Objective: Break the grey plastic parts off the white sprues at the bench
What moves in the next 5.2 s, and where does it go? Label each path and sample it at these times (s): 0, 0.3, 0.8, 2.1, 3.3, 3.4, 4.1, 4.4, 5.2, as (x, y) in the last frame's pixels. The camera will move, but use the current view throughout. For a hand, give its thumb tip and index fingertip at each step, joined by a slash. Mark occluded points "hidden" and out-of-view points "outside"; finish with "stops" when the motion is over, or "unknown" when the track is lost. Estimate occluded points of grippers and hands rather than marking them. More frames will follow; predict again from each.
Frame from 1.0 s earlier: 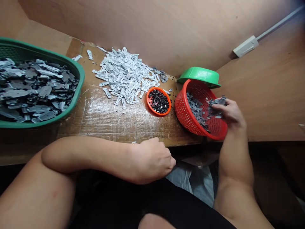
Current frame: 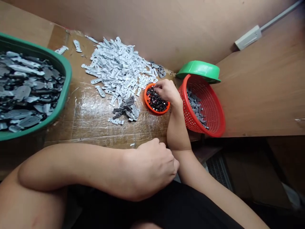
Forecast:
small orange bowl of black pieces: (157, 100) (157, 99) (155, 100) (151, 95) stops
flat grey plastic part: hidden hidden hidden (128, 104) (122, 90) (123, 89) (125, 84) (125, 85) (111, 84)
left hand: (162, 175)/(165, 170) (159, 160)/(165, 157) (157, 143)/(159, 144) (132, 108)/(128, 107) (124, 78)/(120, 89) (125, 77)/(121, 88) (123, 79)/(121, 80) (124, 80)/(120, 81) (115, 80)/(112, 78)
right hand: (155, 89)/(151, 91) (157, 89)/(154, 88) (160, 87)/(158, 86) (148, 84)/(143, 85) (124, 94)/(130, 94) (123, 94)/(128, 94) (125, 89)/(129, 88) (122, 89)/(129, 85) (142, 93)/(141, 93)

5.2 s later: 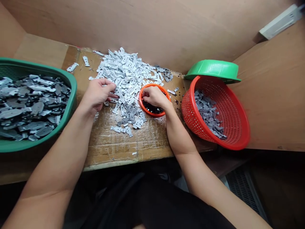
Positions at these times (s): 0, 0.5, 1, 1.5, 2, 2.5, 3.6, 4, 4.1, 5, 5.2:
flat grey plastic part: (113, 94) (128, 99) (130, 101) (131, 101) (110, 91) (110, 92) (117, 95) (120, 95) (120, 95) (124, 97) (124, 96)
left hand: (117, 89)/(114, 88) (131, 95)/(124, 94) (130, 97)/(125, 97) (130, 98)/(125, 98) (116, 88)/(108, 87) (114, 88)/(107, 87) (122, 91)/(115, 90) (125, 92)/(117, 92) (124, 92)/(117, 92) (125, 95)/(118, 92) (126, 96)/(116, 92)
right hand: (146, 99)/(144, 99) (130, 95)/(137, 97) (121, 97)/(131, 99) (125, 98)/(131, 100) (134, 99)/(133, 101) (132, 100)/(133, 104) (121, 94)/(130, 91) (120, 93)/(132, 92) (119, 93)/(131, 92) (124, 98)/(133, 94) (125, 97)/(132, 95)

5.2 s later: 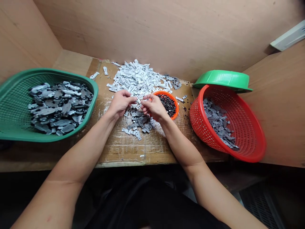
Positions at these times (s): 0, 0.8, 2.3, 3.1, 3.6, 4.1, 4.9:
flat grey plastic part: (136, 101) (139, 102) (140, 104) stops
left hand: (138, 100)/(130, 96) (143, 102)/(137, 103) (140, 103)/(139, 104) (144, 104)/(142, 103) (143, 103)/(142, 96) (145, 102)/(141, 100) (147, 105)/(143, 106)
right hand: (137, 101)/(143, 99) (139, 104)/(139, 100) (139, 103)/(143, 104) (138, 100)/(144, 105) (139, 102)/(145, 103) (139, 98)/(144, 103) (140, 97)/(147, 106)

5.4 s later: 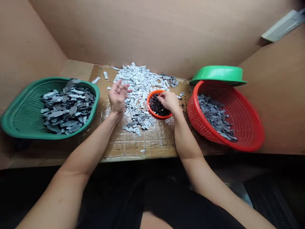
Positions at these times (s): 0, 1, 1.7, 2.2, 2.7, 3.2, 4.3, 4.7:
flat grey plastic part: hidden (132, 101) (138, 105) (133, 102) (133, 102) (134, 102) (136, 104) (135, 105)
left hand: (126, 87)/(125, 85) (136, 99)/(134, 98) (139, 101)/(136, 101) (136, 99)/(132, 99) (136, 99)/(132, 99) (135, 101)/(133, 100) (137, 103)/(135, 103) (138, 103)/(135, 103)
right hand: (158, 97)/(158, 100) (151, 97)/(151, 97) (141, 108)/(143, 109) (154, 102)/(154, 103) (155, 102)/(152, 104) (155, 101)/(154, 103) (136, 103)/(136, 106) (135, 103)/(135, 105)

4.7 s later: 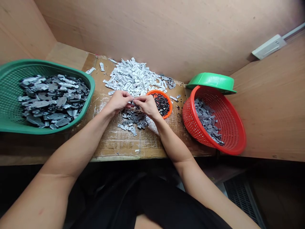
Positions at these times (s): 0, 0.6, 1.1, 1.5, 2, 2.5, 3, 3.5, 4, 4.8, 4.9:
flat grey plastic part: (132, 103) (135, 104) (132, 103) (123, 95) (126, 97) (129, 99) (130, 99) (134, 102) (134, 100) (136, 98) (137, 98)
flat white plastic part: hidden hidden hidden hidden (141, 97) (136, 99) (136, 99) (136, 100) (135, 100) (137, 96) (138, 96)
left hand: (135, 101)/(132, 100) (137, 103)/(134, 102) (134, 101)/(130, 100) (126, 93)/(122, 92) (129, 95)/(125, 94) (131, 97)/(128, 96) (130, 96)/(127, 95) (138, 100)/(132, 97) (135, 97)/(133, 98) (141, 100)/(135, 99) (142, 101)/(135, 100)
right hand: (132, 101)/(132, 103) (135, 104)/(137, 105) (141, 103)/(140, 105) (139, 101)/(140, 104) (138, 96)/(140, 96) (131, 100)/(140, 98) (130, 99)/(139, 98) (127, 100)/(136, 106) (129, 102)/(135, 104) (134, 95)/(138, 101) (136, 95)/(139, 103)

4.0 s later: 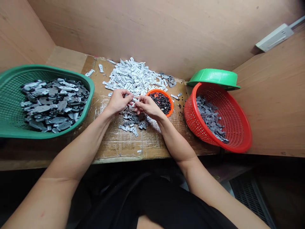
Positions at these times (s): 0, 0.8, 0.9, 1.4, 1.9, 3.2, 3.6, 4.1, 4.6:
flat grey plastic part: (134, 101) (137, 97) (137, 98) (140, 102) (141, 99) (139, 100) (141, 99) (140, 103) hidden
flat white plastic part: (135, 100) (137, 96) (138, 96) (140, 101) (142, 98) (140, 100) (141, 98) (141, 102) hidden
left hand: (135, 97)/(133, 98) (141, 99)/(135, 99) (142, 100)/(136, 100) (145, 107)/(140, 107) (147, 102)/(139, 103) (138, 100)/(137, 100) (138, 100)/(139, 103) (145, 99)/(139, 100) (76, 57)/(75, 56)
right hand: (129, 102)/(136, 104) (134, 95)/(138, 101) (136, 95)/(140, 103) (135, 98)/(143, 106) (142, 89)/(143, 102) (140, 100)/(142, 98) (140, 97)/(145, 103) (144, 95)/(148, 102) (155, 92)/(157, 97)

